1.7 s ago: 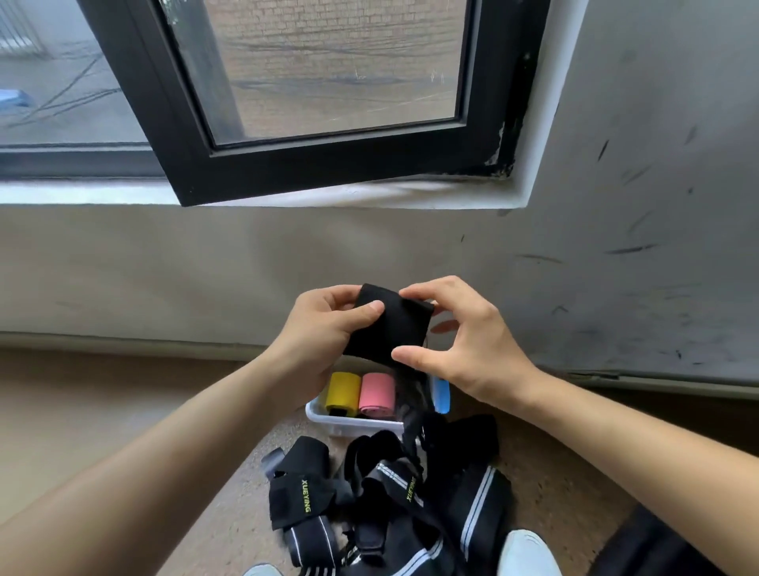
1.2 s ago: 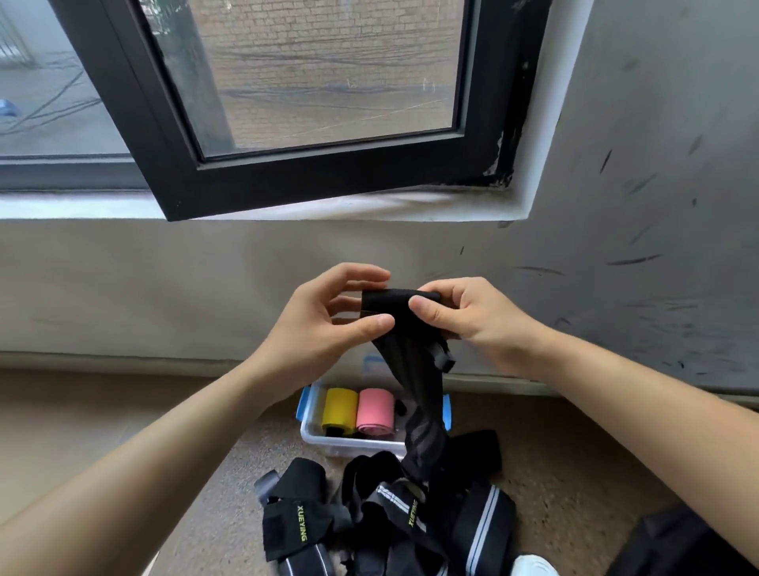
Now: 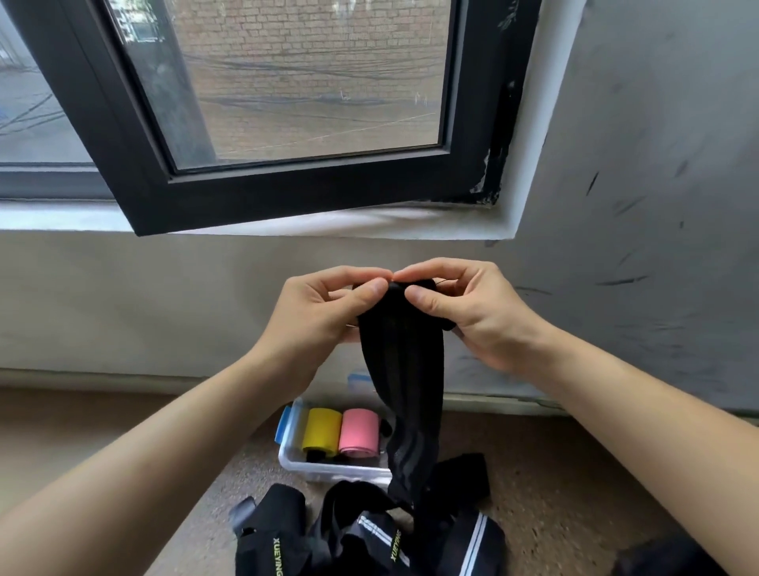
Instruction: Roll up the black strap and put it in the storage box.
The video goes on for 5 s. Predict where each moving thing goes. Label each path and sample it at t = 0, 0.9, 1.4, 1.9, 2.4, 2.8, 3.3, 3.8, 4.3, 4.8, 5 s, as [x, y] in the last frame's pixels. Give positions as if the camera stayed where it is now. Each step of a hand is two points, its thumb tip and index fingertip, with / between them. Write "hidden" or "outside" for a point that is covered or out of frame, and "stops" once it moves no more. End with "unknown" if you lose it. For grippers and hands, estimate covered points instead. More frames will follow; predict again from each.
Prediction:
plain black strap: [406, 350] [438, 345] [417, 345] [428, 345] [413, 345] [423, 340] [404, 350] [386, 348] [405, 341] [401, 333] [404, 339]
left hand: [378, 286]/[389, 278] [412, 299]/[424, 291] [401, 301]/[404, 280] [404, 302]/[404, 291] [393, 298]/[391, 278] [394, 308]/[391, 280] [386, 295]/[391, 296] [381, 314]/[376, 287] [380, 285]/[389, 298] [386, 310]/[374, 284] [389, 316]/[377, 283]
right hand: [409, 298]/[396, 282] [442, 296]/[431, 274] [437, 290]/[421, 290] [430, 295]/[427, 280] [425, 301]/[418, 281] [431, 284]/[420, 281] [415, 316]/[404, 284] [412, 282]/[395, 303] [424, 289]/[414, 269] [424, 266]/[392, 286] [419, 277]/[401, 289]

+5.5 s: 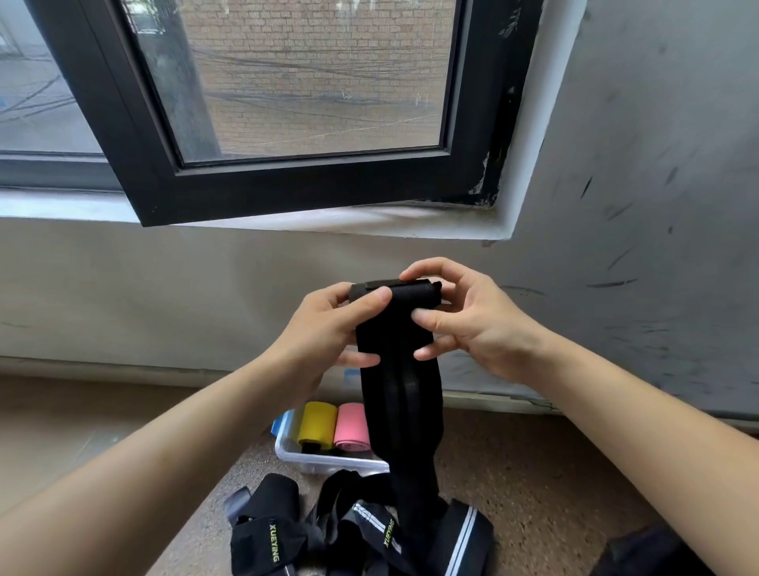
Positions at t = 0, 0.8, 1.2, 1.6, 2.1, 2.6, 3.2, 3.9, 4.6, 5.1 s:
left hand: [385, 291]/[392, 295] [401, 307]/[396, 285] [385, 298]/[387, 297] [400, 322]/[389, 275] [388, 292]/[398, 303] [392, 316]/[382, 279] [389, 323]/[388, 282] [392, 328]/[375, 271] [389, 297]/[399, 299] [391, 314]/[381, 282]
right hand: [410, 316]/[401, 282] [417, 291]/[404, 288] [407, 324]/[398, 277] [412, 287]/[392, 293] [409, 315]/[401, 273] [415, 290]/[396, 298] [411, 322]/[404, 276] [411, 288]/[390, 295] [403, 327]/[407, 275] [401, 329]/[398, 279]

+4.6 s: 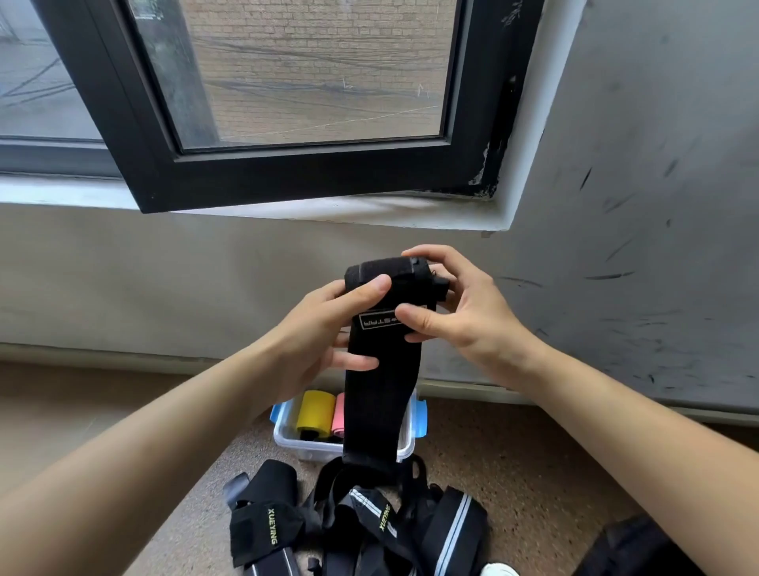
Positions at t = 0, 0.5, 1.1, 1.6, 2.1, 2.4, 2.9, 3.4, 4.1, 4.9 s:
plain black strap: [384, 327] [384, 326] [391, 321] [379, 327] [399, 322] [389, 330] [393, 324] [397, 314] [391, 334] [369, 386]
left hand: [387, 284]/[397, 287] [388, 300]/[379, 269] [394, 289]/[394, 264] [382, 281]/[374, 260] [395, 299]/[388, 270] [389, 280]/[396, 298] [392, 311]/[376, 259] [391, 295]/[394, 298] [402, 361]/[361, 322] [382, 390]/[354, 381]
right hand: [400, 314]/[405, 263] [398, 316]/[396, 266] [416, 288]/[405, 265] [397, 323]/[399, 265] [422, 288]/[405, 277] [409, 329]/[403, 272] [415, 283]/[389, 300] [418, 328]/[402, 281] [409, 341]/[402, 311] [394, 393]/[396, 369]

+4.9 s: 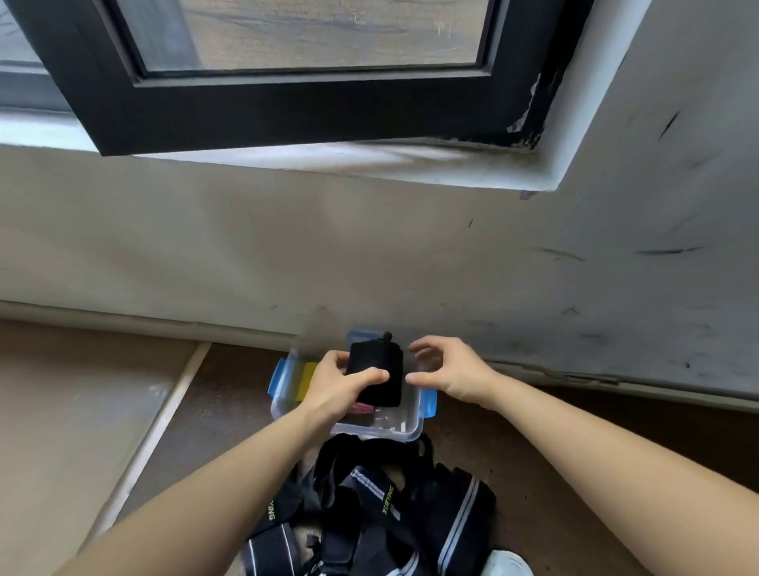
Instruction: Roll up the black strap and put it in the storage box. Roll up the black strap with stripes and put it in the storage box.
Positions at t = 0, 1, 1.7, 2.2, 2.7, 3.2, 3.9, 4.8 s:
plain black strap: [376, 368] [397, 398] [399, 396] [392, 399] stops
black strap with double stripe and yellow lettering: [379, 495] [379, 495] [379, 495] [379, 495] [388, 532] [401, 521] [353, 557] [266, 517]
left hand: [391, 376]/[359, 361] [396, 416]/[396, 381] [393, 405]/[390, 384] [356, 463]/[361, 446] [319, 490]/[314, 466] [372, 498]/[375, 488] [320, 526]/[309, 515] [228, 472]/[220, 473]
right hand: [404, 377]/[407, 348] [409, 438]/[418, 371] [409, 438]/[417, 372] [389, 489]/[395, 468] [385, 511]/[381, 491] [403, 495]/[398, 489] [343, 496]/[341, 482] [366, 551]/[350, 502]

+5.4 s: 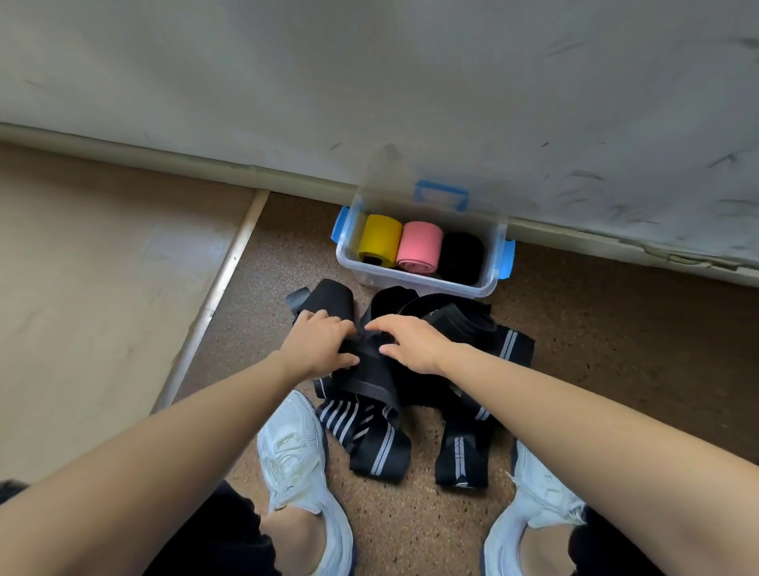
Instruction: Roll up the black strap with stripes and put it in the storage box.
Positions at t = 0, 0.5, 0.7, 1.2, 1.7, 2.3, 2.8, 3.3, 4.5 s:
black strap with double stripe and yellow lettering: [365, 371] [311, 347] [334, 320] [438, 293] [490, 277] [490, 273] [590, 282] [493, 245] [447, 300]
black wrap with many white stripes: [332, 390] [332, 390] [332, 390] [335, 365] [337, 368] [337, 359] [336, 362] [346, 375] [346, 375]
left hand: [359, 358]/[355, 331] [301, 328]/[295, 324] [333, 292]/[330, 293] [398, 313]/[396, 294] [401, 334]/[410, 313] [385, 298]/[380, 293] [364, 302]/[353, 302] [496, 288]/[477, 245] [446, 289]/[458, 262]
right hand: [382, 350]/[368, 326] [416, 328]/[410, 319] [368, 318]/[357, 301] [455, 265]/[451, 261] [520, 251]/[522, 248] [538, 255]/[543, 256] [587, 238]/[590, 233] [518, 193]/[532, 195] [493, 268]/[491, 250]

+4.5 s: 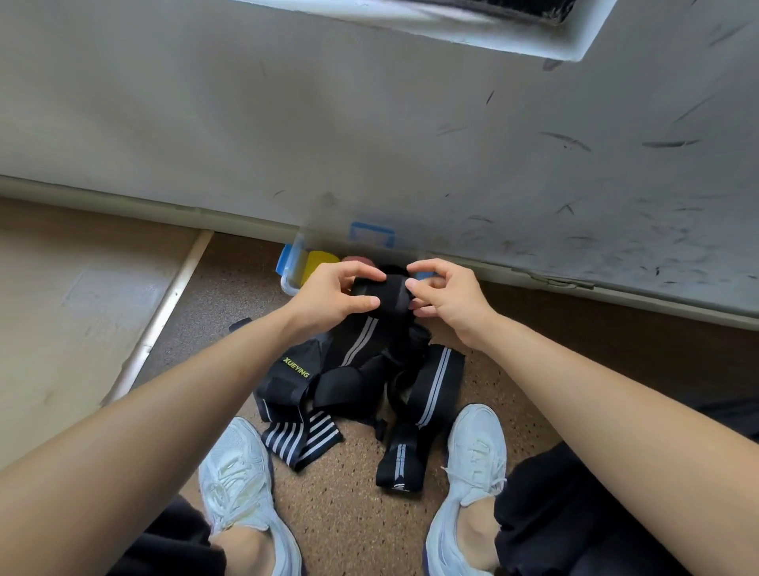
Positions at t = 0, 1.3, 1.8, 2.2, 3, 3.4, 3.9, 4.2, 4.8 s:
black strap with double stripe and yellow lettering: [377, 311] [360, 328] [360, 302] [362, 269] [394, 241] [368, 229] [367, 275] [389, 277] [392, 167]
black strap with double stripe and white logo: [432, 392] [458, 332] [493, 260] [505, 207] [495, 182] [446, 196] [484, 188] [478, 182] [483, 193]
left hand: [375, 301]/[383, 280] [365, 315]/[372, 302] [370, 273]/[380, 258] [393, 217]/[399, 218] [437, 186]/[428, 192] [415, 157]/[404, 163] [429, 200]/[427, 204] [430, 184]/[433, 193] [428, 173]/[428, 166]
right hand: [410, 284]/[409, 271] [482, 323]/[457, 302] [500, 251]/[475, 224] [496, 156]/[498, 118] [527, 96]/[525, 88] [449, 225]/[476, 149] [514, 152]/[510, 131] [477, 196]/[479, 143] [480, 194]/[477, 153]

